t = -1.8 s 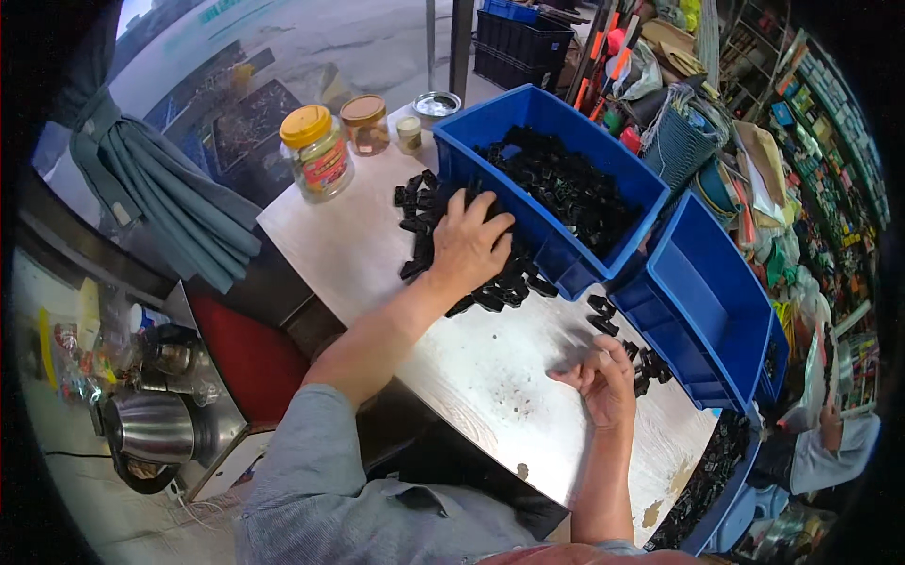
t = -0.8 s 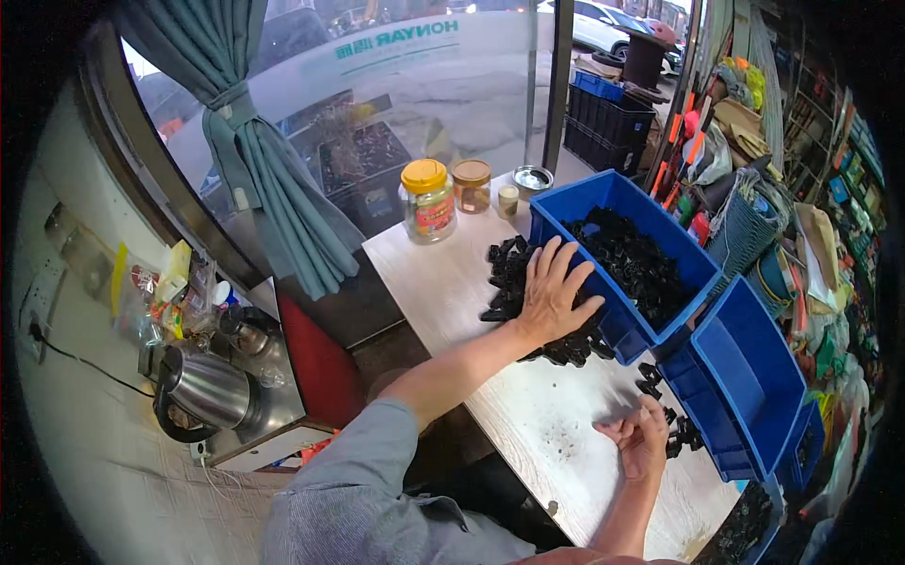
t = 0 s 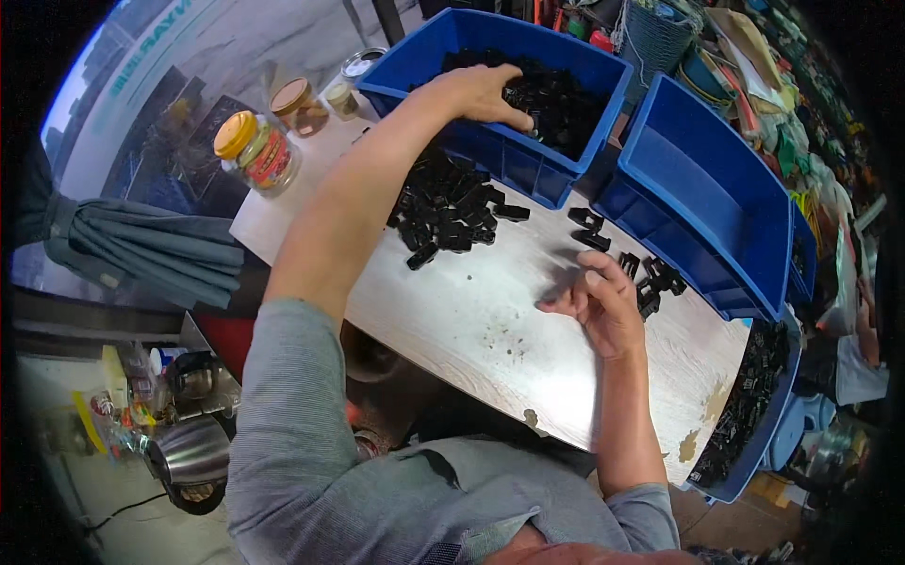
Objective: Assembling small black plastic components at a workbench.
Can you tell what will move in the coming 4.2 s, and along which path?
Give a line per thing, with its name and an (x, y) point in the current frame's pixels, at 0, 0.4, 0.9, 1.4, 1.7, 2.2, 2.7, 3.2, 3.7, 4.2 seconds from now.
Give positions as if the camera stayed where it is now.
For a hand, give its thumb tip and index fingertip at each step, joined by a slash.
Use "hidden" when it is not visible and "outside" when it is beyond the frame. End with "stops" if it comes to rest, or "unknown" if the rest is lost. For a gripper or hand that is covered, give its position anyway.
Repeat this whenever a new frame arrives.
handful of black plastic parts: hidden hidden hidden (505, 84) (508, 71) (428, 124) (436, 162) hidden hidden hidden
black plastic lever piece: hidden hidden hidden hidden hidden hidden hidden (482, 190) (526, 255) hidden
left hand: (523, 128)/(515, 71) (512, 137)/(523, 80) (503, 112)/(519, 84) (509, 97)/(517, 77) (511, 78)/(514, 63) (446, 120)/(449, 94) (469, 164)/(464, 140) (489, 205)/(483, 167) (520, 261)/(521, 252) (531, 277)/(541, 271)
right hand: (592, 274)/(579, 256) (595, 275)/(580, 255) (589, 273)/(576, 252) (589, 273)/(576, 254) (590, 273)/(578, 256) (590, 272)/(576, 254) (591, 271)/(577, 252) (586, 271)/(575, 251) (589, 299)/(593, 282) (642, 312)/(656, 298)

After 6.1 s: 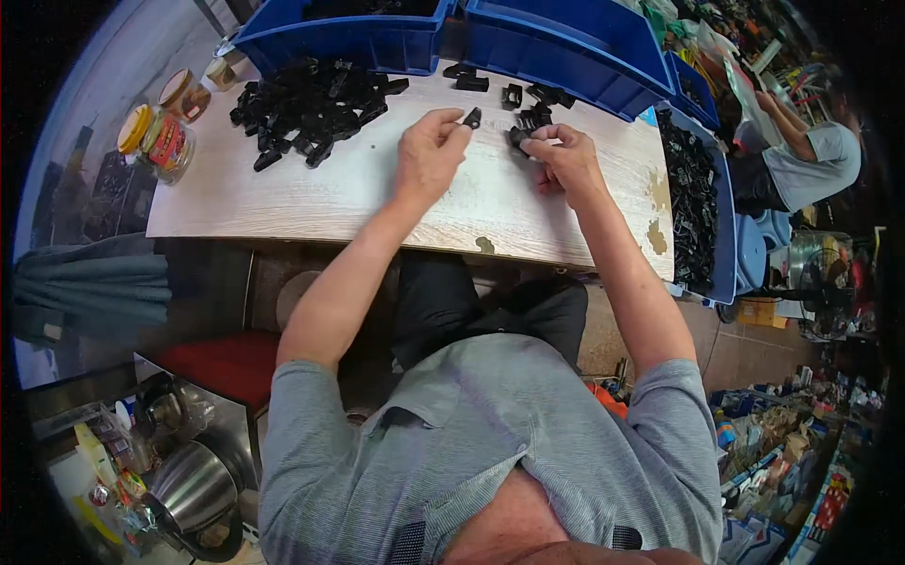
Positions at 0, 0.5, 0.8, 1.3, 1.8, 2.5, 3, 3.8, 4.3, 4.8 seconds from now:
black plastic lever piece: (472, 119) (525, 132) (506, 140) (485, 127) (514, 142) hidden hidden hidden hidden hidden
black plastic housing: (534, 117) (534, 117) (530, 119) (521, 118) (520, 141) hidden hidden (621, 160) stops
black plastic housing: (520, 138) (532, 150) (539, 182) (539, 182) (539, 182) (539, 182) (539, 182) (539, 182) (539, 182) (557, 162)
black plastic lever piece: hidden hidden hidden hidden hidden hidden hidden (417, 123) (450, 128) (525, 148)
left hand: (467, 131)/(462, 114) (522, 138)/(521, 118) (503, 148)/(503, 129) (481, 135)/(477, 114) (500, 137)/(514, 126) (501, 150)/(514, 137) (388, 113)/(390, 111) (402, 115)/(422, 98) (435, 136)/(447, 117) (517, 155)/(523, 134)
right hand: (524, 142)/(532, 140) (536, 136)/(542, 138) (528, 133)/(542, 130) (523, 130)/(534, 119) (516, 151)/(517, 138) (512, 152)/(516, 142) (614, 133)/(616, 135) (608, 165)/(608, 144) (590, 164)/(591, 155) (569, 162)/(573, 159)

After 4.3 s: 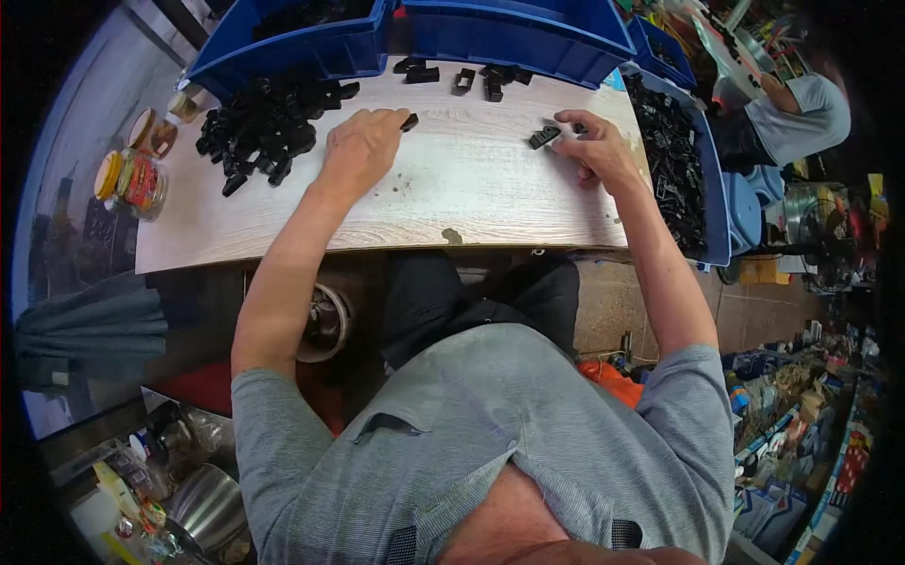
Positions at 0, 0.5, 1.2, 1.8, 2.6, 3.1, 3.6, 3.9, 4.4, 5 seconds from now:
black plastic housing: (580, 127) (580, 127) (580, 127) (580, 127) (602, 115) hidden hidden hidden hidden hidden
black plastic housing: (544, 137) (521, 141) (535, 141) (548, 139) hidden hidden hidden hidden hidden hidden
black plastic lever piece: (409, 123) (484, 132) (526, 137) (527, 145) hidden hidden hidden hidden hidden hidden
black plastic housing: hidden hidden hidden hidden hidden hidden hidden hidden (506, 152) (485, 154)
black plastic lever piece: hidden hidden hidden hidden (281, 170) (281, 170) (281, 170) (281, 170) (360, 158) (475, 153)
black plastic housing: hidden hidden hidden hidden hidden (476, 108) (498, 123) (517, 123) (494, 123) (494, 123)
left hand: (395, 133)/(404, 113) (477, 140)/(481, 118) (515, 140)/(524, 131) (508, 157)/(523, 144) (420, 85)/(420, 64) (448, 95)/(458, 78) (480, 108)/(480, 84) (504, 135)/(507, 107) (288, 178)/(287, 164) (458, 160)/(469, 139)
right hand: (557, 138)/(558, 129) (535, 139)/(540, 136) (528, 156)/(530, 143) (525, 159)/(528, 145) (602, 124)/(609, 121) (652, 136)/(652, 137) (547, 131)/(549, 130) (511, 128)/(514, 133) (501, 139)/(514, 141) (469, 170)/(474, 154)

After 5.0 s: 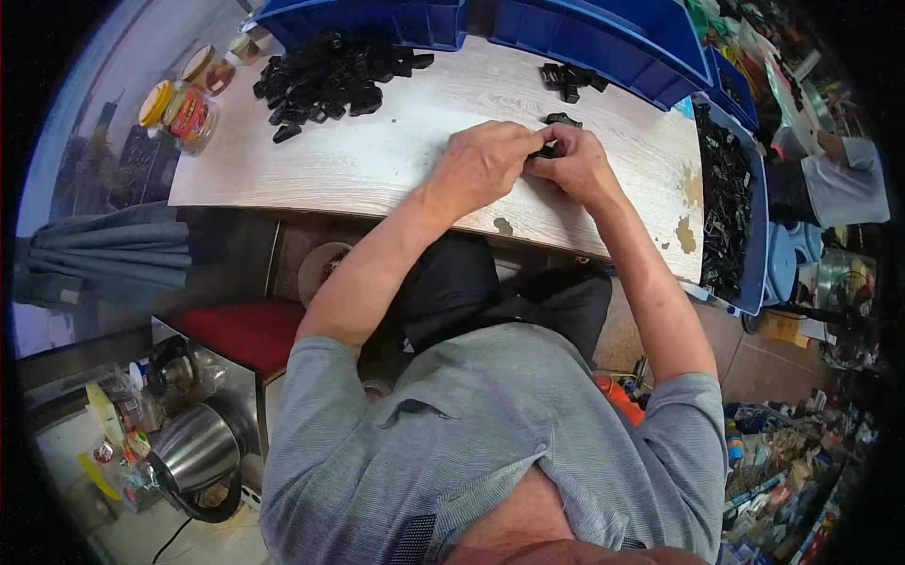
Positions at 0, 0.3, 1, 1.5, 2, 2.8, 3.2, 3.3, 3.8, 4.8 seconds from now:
black plastic housing: (546, 151) (547, 152) (669, 137) hidden hidden hidden hidden hidden hidden hidden
black plastic housing: (561, 120) (561, 120) (561, 120) (562, 124) (537, 115) (536, 128) (534, 132) (538, 135) (542, 142) (532, 140)
black plastic lever piece: hidden hidden (377, 101) (456, 112) (525, 104) (529, 127) (527, 130) (534, 133) (541, 141) hidden
left hand: (520, 151)/(535, 133) (519, 158)/(540, 142) (368, 118)/(375, 99) (443, 123)/(448, 108) (520, 113)/(518, 99) (523, 131)/(530, 117) (514, 135)/(526, 120) (518, 137)/(533, 123) (520, 146)/(543, 132) (454, 128)/(456, 103)
right hand: (528, 164)/(535, 150) (527, 166)/(533, 151) (664, 146)/(667, 144) (576, 130)/(582, 122) (538, 130)/(541, 137) (529, 144)/(538, 119) (521, 144)/(537, 136) (522, 145)/(536, 137) (526, 152)/(533, 145) (533, 152)/(540, 144)

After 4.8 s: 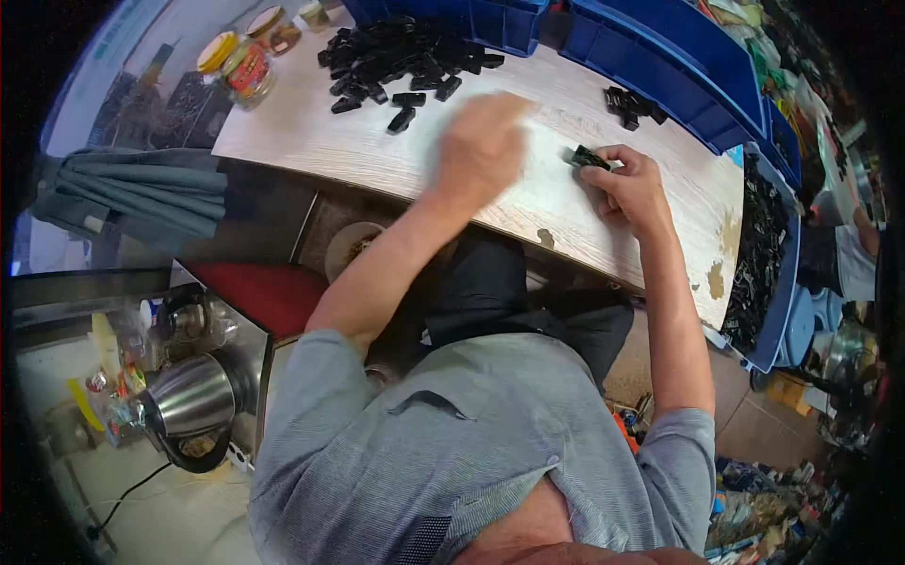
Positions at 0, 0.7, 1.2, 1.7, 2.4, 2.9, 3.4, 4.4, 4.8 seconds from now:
black plastic lever piece: (402, 120) (495, 127) (537, 156) (553, 122) (580, 155) hidden hidden hidden hidden
black plastic housing: (629, 120) (629, 120) (629, 121) (609, 136) (583, 156) (578, 157) (567, 160) (548, 165) (600, 154)
black plastic lever piece: (409, 99) (409, 99) (409, 99) (409, 99) (409, 99) (409, 99) (409, 99) (409, 99) (442, 106)
left hand: (516, 131)/(522, 107) (494, 144)/(504, 130) (524, 158)/(521, 149) (553, 133)/(554, 117) (562, 160)/(583, 143) (549, 165)/(576, 144) (544, 172)/(558, 156) (536, 173)/(547, 148) (427, 103)/(414, 85)
right hand: (587, 170)/(594, 163) (702, 155)/(701, 156) (626, 119)/(632, 127) (607, 149)/(608, 153) (567, 167)/(573, 154) (564, 168)/(571, 151) (558, 171)/(563, 153) (552, 174)/(559, 155) (603, 161)/(613, 162)

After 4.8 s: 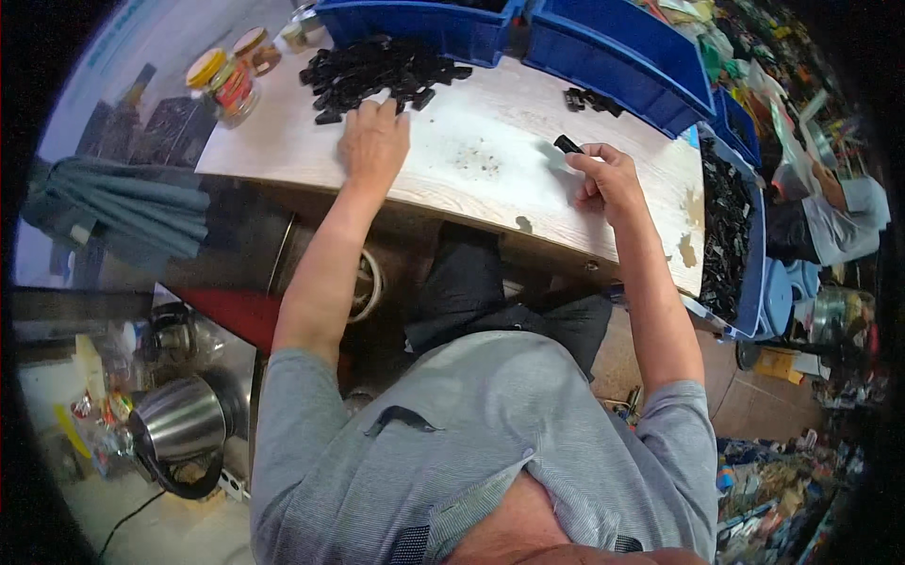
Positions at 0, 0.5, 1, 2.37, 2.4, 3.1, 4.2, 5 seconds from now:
black plastic lever piece: (421, 115) (463, 124) (481, 113) (544, 148) (544, 148) hidden hidden hidden
black plastic housing: (574, 99) (574, 99) (576, 99) (549, 145) (549, 145) (663, 166) (694, 172) (694, 172)
black plastic lever piece: (423, 99) (423, 99) (423, 99) (423, 99) (423, 99) (457, 110) (499, 130) (555, 134)
black plastic housing: hidden hidden hidden (592, 99) (592, 99) (592, 99) (587, 96) (565, 139)
left hand: (406, 115)/(394, 99) (459, 143)/(461, 139) (469, 131)/(472, 124) (528, 152)/(543, 145) (527, 154)/(542, 145) (447, 121)/(446, 110) (488, 137)/(491, 124) (539, 136)/(550, 126)
right hand: (569, 156)/(579, 157) (674, 149)/(677, 157) (574, 113)/(591, 117) (544, 162)/(548, 148) (544, 161)/(547, 148) (683, 160)/(684, 164) (588, 112)/(603, 106) (561, 159)/(567, 147)

